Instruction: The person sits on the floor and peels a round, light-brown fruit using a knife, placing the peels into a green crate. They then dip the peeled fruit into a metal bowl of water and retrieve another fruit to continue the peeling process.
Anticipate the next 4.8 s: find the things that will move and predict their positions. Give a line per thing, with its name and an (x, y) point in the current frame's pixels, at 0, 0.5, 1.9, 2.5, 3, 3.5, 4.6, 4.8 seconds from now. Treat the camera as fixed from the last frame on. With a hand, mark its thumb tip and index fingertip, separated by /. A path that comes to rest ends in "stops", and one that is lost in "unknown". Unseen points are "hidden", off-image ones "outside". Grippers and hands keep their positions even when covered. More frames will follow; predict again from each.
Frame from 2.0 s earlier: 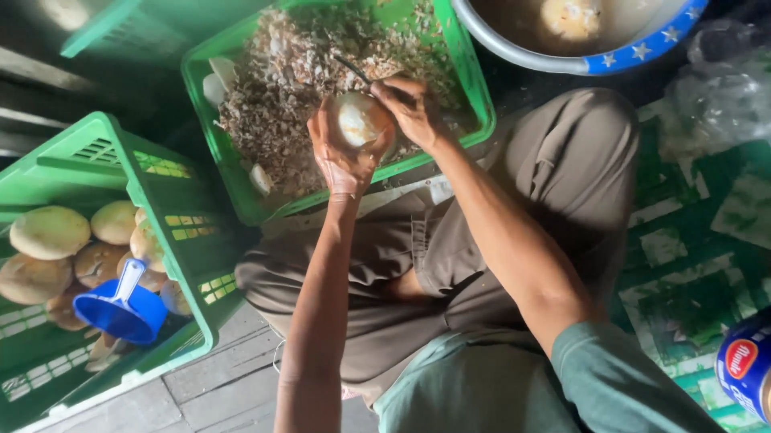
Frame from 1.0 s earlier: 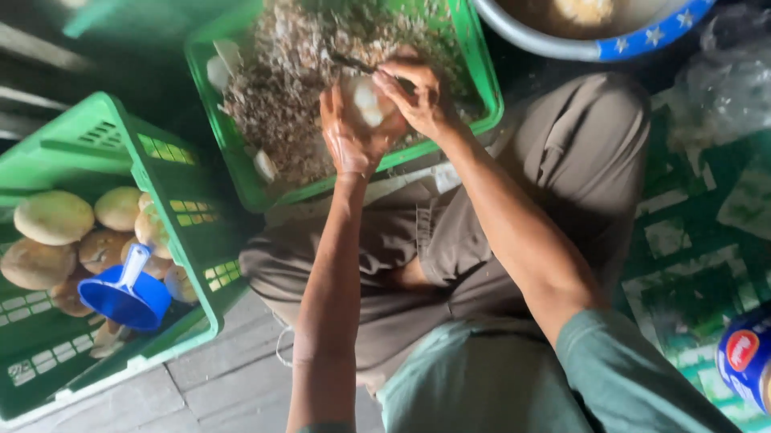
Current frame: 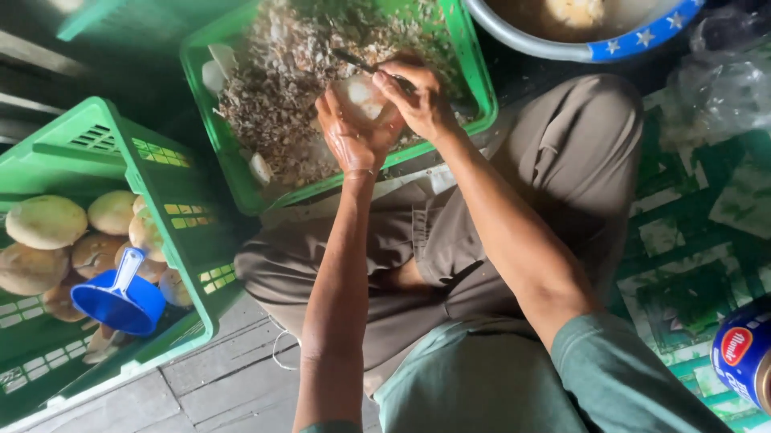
small dark peeling knife: (366, 67) (376, 74) (371, 72) (334, 74) (346, 79) (347, 89) (352, 90) (370, 72)
left hand: (399, 110)/(337, 79) (397, 121)/(344, 81) (398, 127)/(336, 78) (387, 118)/(332, 85) (389, 119)/(335, 93) (380, 118)/(329, 88) (386, 118)/(346, 76) (387, 118)/(349, 76)
right hand: (368, 82)/(373, 92) (391, 78)/(386, 77) (380, 89)/(379, 81) (337, 85)/(342, 83) (350, 90)/(352, 86) (354, 91)/(354, 87) (367, 90)/(367, 91) (372, 84)/(369, 80)

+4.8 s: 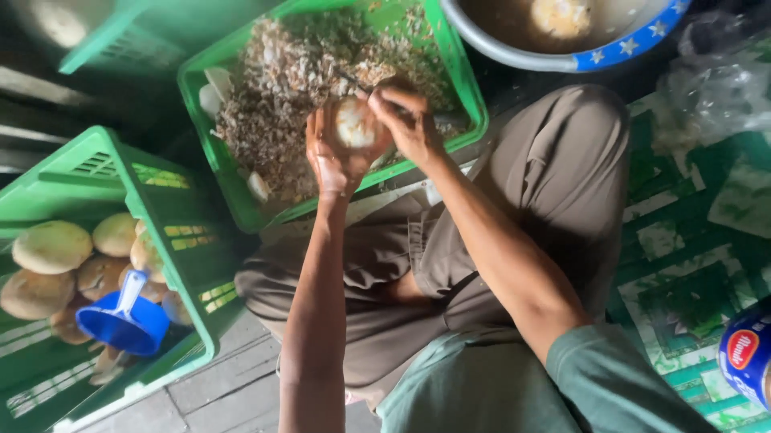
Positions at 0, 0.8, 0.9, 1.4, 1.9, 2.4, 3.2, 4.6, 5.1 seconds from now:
round partly peeled light-brown fruit: (355, 124) (369, 120) (368, 124) (353, 118) (368, 124) (373, 119) (359, 126) (349, 121) (357, 128)
small dark peeling knife: (367, 91) (351, 78) (348, 86) (344, 98) (350, 86) (372, 76) (366, 84) (329, 121) (336, 120)
left hand: (386, 135)/(348, 97) (394, 136)/(358, 100) (394, 136)/(354, 99) (382, 125)/(344, 100) (394, 129)/(355, 97) (395, 140)/(362, 98) (397, 149)/(327, 91) (380, 125)/(337, 109) (393, 140)/(344, 107)
right hand: (370, 104)/(367, 100) (353, 96)/(356, 98) (355, 97)/(359, 92) (359, 107)/(357, 100) (357, 88)/(357, 93) (374, 98)/(372, 98) (377, 91)/(372, 92) (348, 110)/(349, 111) (355, 113)/(353, 110)

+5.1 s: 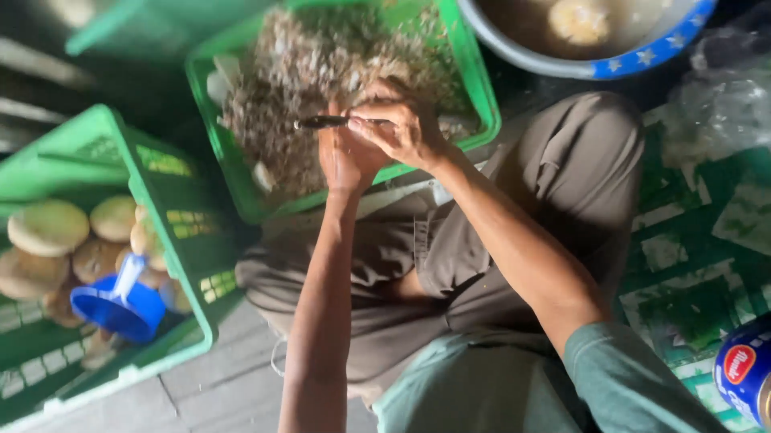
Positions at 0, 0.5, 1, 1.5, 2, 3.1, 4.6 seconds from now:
round partly peeled light-brown fruit: (359, 130) (354, 126) (365, 116) (372, 121) (369, 128) (366, 116) (369, 127)
small dark peeling knife: (339, 121) (334, 130) (360, 96) (379, 85) (354, 101) (355, 88) (374, 83)
left hand: (395, 143)/(347, 109) (379, 131)/(341, 104) (390, 139)/(343, 112) (390, 136)/(338, 103) (388, 132)/(338, 105) (394, 140)/(352, 96) (397, 135)/(349, 97)
right hand: (358, 116)/(356, 113) (349, 119)/(351, 117) (362, 111)/(364, 106) (380, 100)/(382, 98) (357, 106)/(359, 102) (354, 105)/(357, 103) (383, 94)/(381, 89)

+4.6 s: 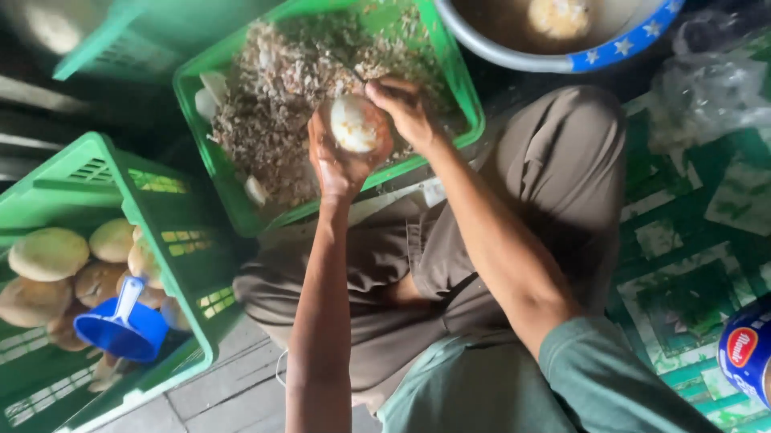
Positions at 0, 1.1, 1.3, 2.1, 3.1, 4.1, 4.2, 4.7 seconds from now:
round partly peeled light-brown fruit: (358, 124) (366, 117) (363, 115) (360, 118) (354, 103) (370, 117) stops
small dark peeling knife: (361, 79) (336, 95) (346, 85) (366, 90) (328, 127) (387, 49) (379, 71) (346, 86)
left hand: (386, 130)/(335, 95) (391, 125)/(347, 99) (395, 127)/(330, 92) (396, 122)/(335, 99) (378, 121)/(343, 106) (400, 140)/(350, 82) (398, 139)/(356, 81) (383, 128)/(357, 86)
right hand: (371, 90)/(369, 85) (340, 96)/(349, 96) (351, 95)/(360, 101) (374, 96)/(376, 95) (340, 112)/(346, 112) (392, 63)/(389, 68) (371, 81)/(376, 89) (356, 93)/(364, 98)

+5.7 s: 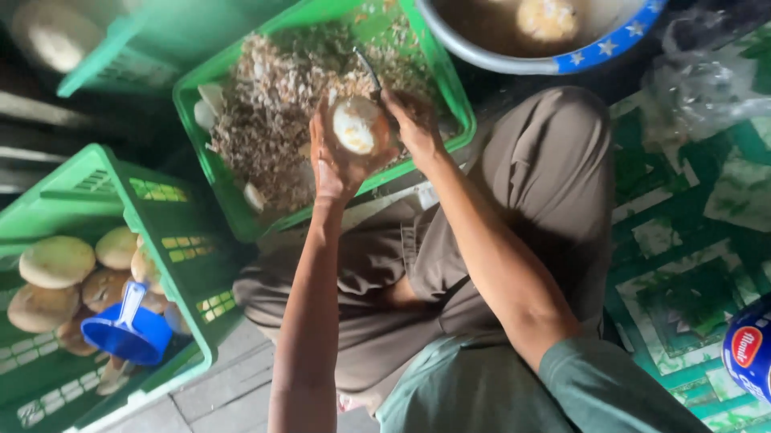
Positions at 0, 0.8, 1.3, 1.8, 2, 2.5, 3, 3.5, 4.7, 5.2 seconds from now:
small dark peeling knife: (373, 79) (370, 76) (356, 86) (362, 88) (378, 79) (329, 108) (384, 68) (346, 108) (360, 94) (352, 69)
left hand: (390, 142)/(328, 97) (397, 158)/(337, 85) (389, 136)/(345, 102) (388, 127)/(327, 88) (386, 132)/(335, 101) (393, 137)/(350, 99) (372, 134)/(341, 97) (381, 129)/(349, 92) (384, 121)/(338, 87) (389, 139)/(347, 100)
right hand: (379, 92)/(381, 97) (374, 92)/(375, 92) (352, 103)/(355, 107) (365, 99)/(368, 88) (386, 89)/(379, 86) (349, 102)/(356, 107) (386, 84)/(379, 79) (359, 104)/(365, 109) (368, 107)/(369, 104) (359, 98)/(364, 100)

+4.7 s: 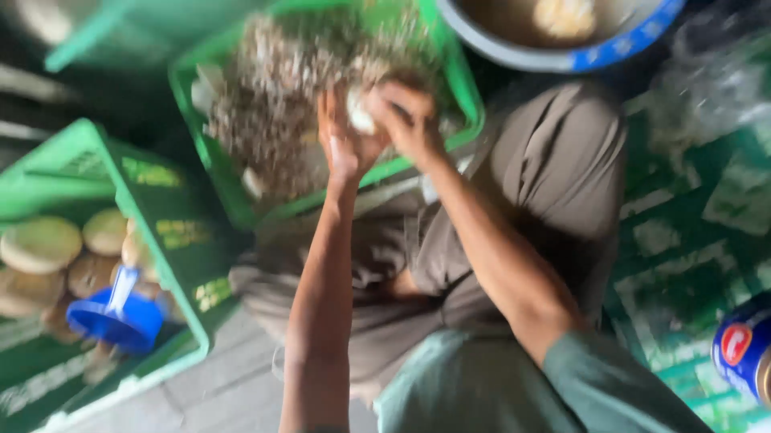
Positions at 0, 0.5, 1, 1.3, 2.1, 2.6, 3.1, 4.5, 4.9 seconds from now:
round partly peeled light-brown fruit: (364, 111) (370, 111) (368, 123) (361, 118) (375, 115) (371, 119) (381, 112) (367, 120) (376, 117)
small dark peeling knife: (365, 89) (358, 63) (373, 82) (348, 85) (382, 63) (358, 93) (384, 64) (345, 96) (361, 85)
left hand: (388, 117)/(342, 81) (392, 136)/(352, 95) (396, 137)/(351, 92) (393, 135)/(355, 93) (413, 134)/(333, 83) (395, 125)/(357, 94) (412, 122)/(346, 95) (399, 119)/(353, 93) (400, 117)/(351, 92)
right hand: (372, 103)/(373, 100) (364, 93)/(368, 96) (376, 89)/(376, 87) (360, 90)/(355, 92) (387, 74)/(384, 77) (356, 99)/(361, 99) (387, 80)/(382, 83) (364, 83)/(366, 92) (364, 91)/(369, 90)

